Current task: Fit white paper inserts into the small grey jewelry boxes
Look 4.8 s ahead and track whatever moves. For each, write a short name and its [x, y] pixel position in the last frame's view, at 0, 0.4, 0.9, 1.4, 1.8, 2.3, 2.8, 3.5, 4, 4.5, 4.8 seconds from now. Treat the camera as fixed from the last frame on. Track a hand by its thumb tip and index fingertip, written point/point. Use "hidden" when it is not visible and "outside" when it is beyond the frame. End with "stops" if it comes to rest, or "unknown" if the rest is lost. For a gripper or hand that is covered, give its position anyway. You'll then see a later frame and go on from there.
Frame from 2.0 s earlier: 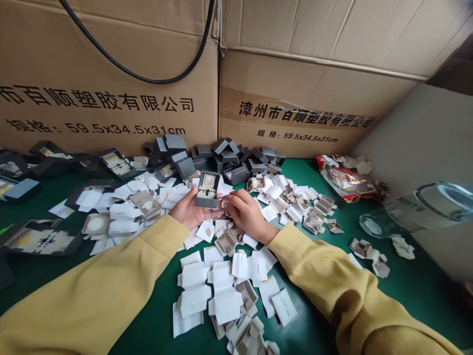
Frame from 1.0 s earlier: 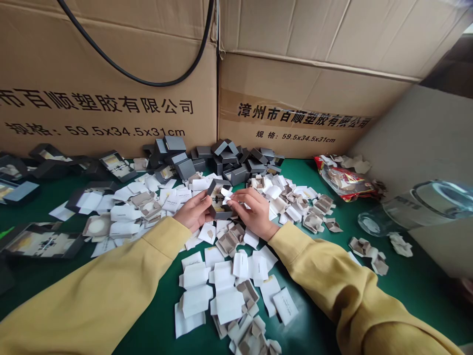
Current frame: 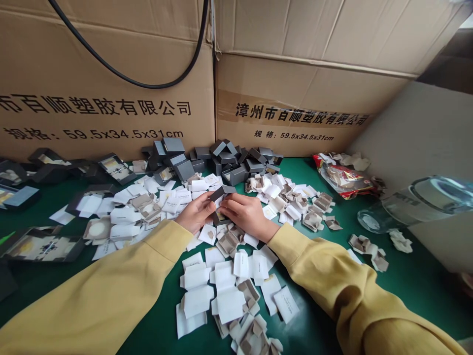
right hand: [221, 209]/[225, 210] [221, 209]/[229, 211] [222, 209]/[222, 204] [224, 208]/[219, 203] [221, 209]/[216, 200] [223, 208]/[218, 200] [224, 205]/[220, 200] [222, 208]/[221, 204] [222, 208]/[222, 205] [225, 206]/[218, 198] [233, 206]/[214, 197]

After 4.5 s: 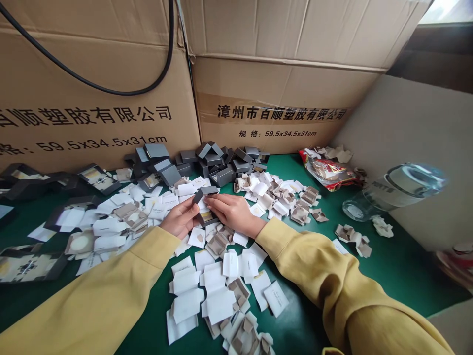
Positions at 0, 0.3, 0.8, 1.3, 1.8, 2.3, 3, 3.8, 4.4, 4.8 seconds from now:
small grey jewelry box: [205, 204] [205, 205] [204, 203] [205, 203] [202, 200] [200, 198] [197, 199] [208, 202] [208, 205] [210, 205]
white paper insert: hidden hidden hidden hidden [248, 186] [213, 196] [215, 198] [215, 194] [211, 198] [210, 199]
left hand: [200, 204]/[205, 195] [201, 205]/[206, 194] [197, 202]/[202, 192] [198, 203]/[203, 193] [196, 199]/[201, 195] [191, 197]/[204, 196] [189, 197]/[204, 195] [197, 202]/[204, 195] [201, 204]/[208, 195] [202, 205]/[209, 196]
right hand: [212, 209]/[204, 202] [220, 209]/[201, 201] [238, 187]/[221, 184] [255, 208]/[243, 202] [247, 190]/[247, 185] [221, 200]/[215, 199] [217, 205]/[214, 188] [222, 197]/[219, 192] [220, 199]/[216, 197] [219, 199]/[214, 198]

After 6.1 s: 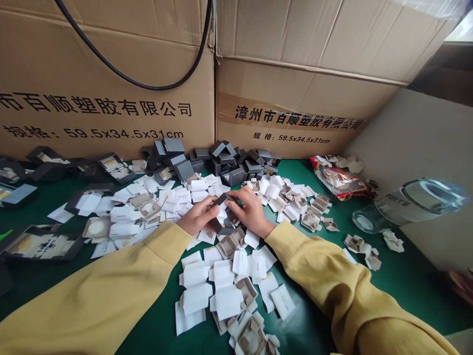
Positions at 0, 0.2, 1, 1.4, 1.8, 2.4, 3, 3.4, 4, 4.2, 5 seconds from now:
small grey jewelry box: [222, 212] [219, 212] [202, 202] [201, 202] [201, 203] [207, 218] [196, 200] [202, 207] [204, 209] [203, 208] [205, 205]
white paper insert: hidden hidden [204, 205] [204, 205] [203, 206] [209, 220] hidden hidden hidden hidden [208, 205]
white paper insert: [222, 210] [219, 211] [205, 193] [204, 192] [205, 193] [215, 208] [201, 191] [209, 199] [210, 200] [209, 199] [208, 196]
white paper insert: hidden hidden [229, 209] [232, 209] [238, 194] [233, 210] [224, 201] [227, 204] [226, 204] [226, 204] [235, 193]
left hand: [222, 206]/[227, 201] [221, 204]/[224, 199] [206, 196]/[215, 198] [206, 195]/[216, 198] [205, 195]/[216, 195] [215, 207]/[223, 209] [201, 193]/[211, 191] [208, 197]/[216, 197] [209, 198]/[216, 198] [208, 198]/[216, 198] [209, 195]/[215, 187]
right hand: [229, 202]/[226, 197] [231, 202]/[227, 194] [238, 212]/[231, 210] [241, 212]/[228, 204] [241, 199]/[236, 192] [233, 213]/[229, 195] [229, 214]/[230, 191] [230, 214]/[228, 193] [230, 215]/[226, 195] [229, 216]/[226, 195] [234, 203]/[235, 188]

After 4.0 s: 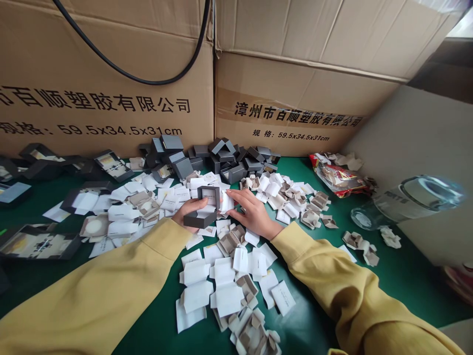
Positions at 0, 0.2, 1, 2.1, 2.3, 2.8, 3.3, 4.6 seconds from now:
small grey jewelry box: [203, 207] [202, 206] [205, 203] [219, 199] [218, 199] [215, 198] [216, 197] [220, 200]
white paper insert: [226, 202] [226, 202] [234, 191] [225, 201] [224, 203] [220, 203] [219, 205] [224, 208]
left hand: [208, 196]/[216, 196] [208, 196]/[215, 196] [208, 193]/[214, 185] [218, 204]/[215, 184] [218, 204]/[213, 183] [215, 201]/[211, 183] [214, 200]/[210, 183] [218, 203]/[213, 180]
right hand: [230, 213]/[225, 193] [229, 213]/[226, 193] [234, 200]/[234, 186] [225, 211]/[225, 195] [224, 212]/[224, 197] [224, 214]/[221, 202] [223, 218]/[220, 210] [224, 213]/[218, 207]

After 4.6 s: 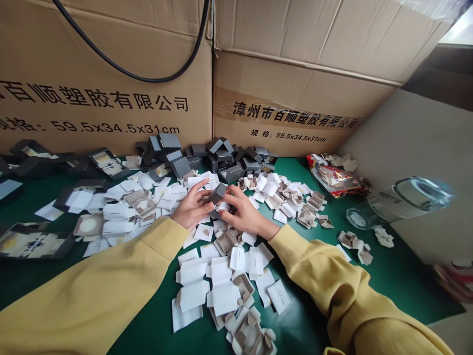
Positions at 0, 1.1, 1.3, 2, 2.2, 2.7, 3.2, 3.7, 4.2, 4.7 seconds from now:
small grey jewelry box: [217, 199] [215, 198] [216, 198] [225, 199] [222, 201] [220, 204] [221, 204] [224, 210] stops
white paper insert: [222, 207] [219, 203] [219, 203] [224, 204] [222, 207] [222, 211] [221, 211] [221, 218] [224, 213] [220, 217]
left hand: [216, 203]/[210, 180] [213, 200]/[206, 180] [209, 197]/[209, 179] [219, 202]/[218, 194] [219, 201]/[219, 200] [222, 204]/[222, 201] [222, 205]/[221, 204] [223, 206]/[220, 211] stops
right hand: [222, 212]/[216, 206] [218, 214]/[211, 208] [233, 192]/[226, 196] [227, 200]/[231, 199] [226, 201]/[230, 200] [225, 204]/[231, 203] [224, 203]/[229, 204] [225, 203]/[225, 198] [226, 200]/[229, 200] [225, 205]/[224, 191]

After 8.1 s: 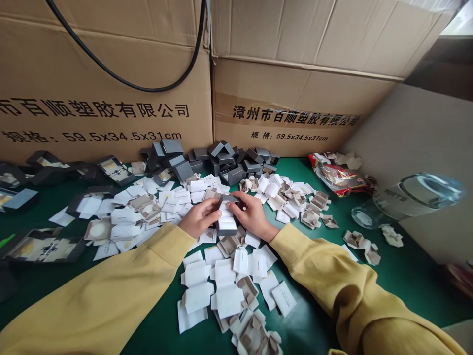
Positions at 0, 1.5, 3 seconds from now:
left hand: [223, 211]/[224, 204] [219, 209]/[215, 210] [220, 209]/[219, 203]
right hand: [229, 205]/[228, 200] [225, 212]/[230, 216] [225, 205]/[230, 207]

